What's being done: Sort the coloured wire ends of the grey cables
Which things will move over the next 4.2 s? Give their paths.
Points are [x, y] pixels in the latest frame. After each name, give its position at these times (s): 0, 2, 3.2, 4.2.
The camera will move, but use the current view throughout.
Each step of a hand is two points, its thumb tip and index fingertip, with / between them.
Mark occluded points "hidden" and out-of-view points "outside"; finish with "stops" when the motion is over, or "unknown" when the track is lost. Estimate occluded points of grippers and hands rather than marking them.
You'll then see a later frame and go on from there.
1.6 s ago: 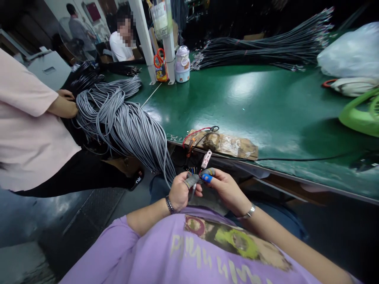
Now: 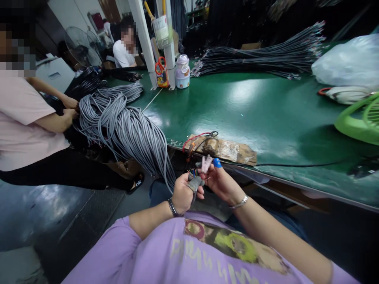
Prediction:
grey cables with coloured wire ends: [193, 174] [196, 177] [196, 175] [172, 197]
left hand: [202, 177]/[199, 182] [207, 178]/[205, 183] [201, 178]/[197, 182] [175, 228]/[172, 221]

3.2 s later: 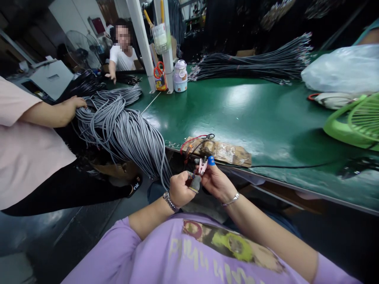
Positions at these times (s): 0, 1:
grey cables with coloured wire ends: [193, 176] [170, 198]
left hand: [198, 180]/[194, 184] [172, 230]/[170, 223]
right hand: [206, 156]/[200, 162] [234, 220]/[233, 212]

